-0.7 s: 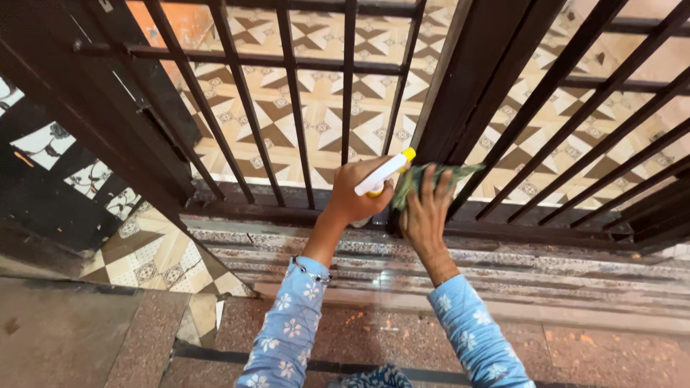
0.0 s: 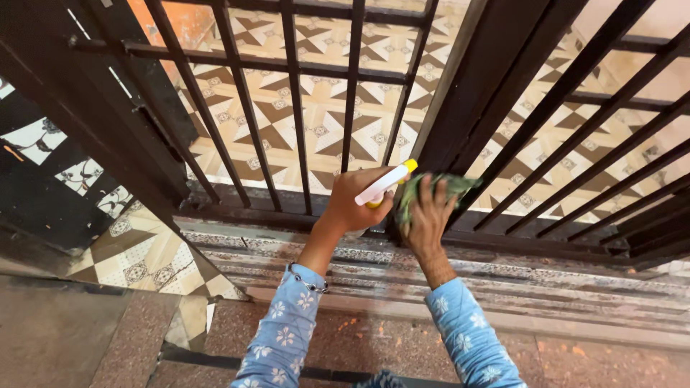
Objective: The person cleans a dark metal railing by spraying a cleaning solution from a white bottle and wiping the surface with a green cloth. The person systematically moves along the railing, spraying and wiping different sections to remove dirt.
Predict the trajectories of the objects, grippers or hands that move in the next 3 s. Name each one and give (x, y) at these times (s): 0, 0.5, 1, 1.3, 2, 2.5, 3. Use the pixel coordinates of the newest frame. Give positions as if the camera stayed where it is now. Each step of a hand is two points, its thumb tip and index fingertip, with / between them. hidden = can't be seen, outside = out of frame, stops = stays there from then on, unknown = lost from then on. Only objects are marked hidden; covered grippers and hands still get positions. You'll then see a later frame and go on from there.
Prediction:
white spray bottle with yellow nozzle: (384, 185) (391, 184) (389, 183) (391, 184) (391, 186) (398, 188) (393, 196)
green cloth: (431, 192) (416, 241) (415, 242) (424, 224) (434, 212) (509, 100) (416, 243)
left hand: (390, 192)/(404, 173) (395, 194)/(409, 176) (392, 194)/(410, 173) (394, 196)/(413, 173) (392, 196)/(412, 176) (400, 200)/(414, 173) (395, 206)/(409, 180)
right hand: (408, 202)/(407, 181) (420, 264)/(400, 242) (413, 269)/(396, 244) (430, 239)/(409, 226) (433, 227)/(422, 207) (495, 131)/(489, 98) (416, 258)/(405, 238)

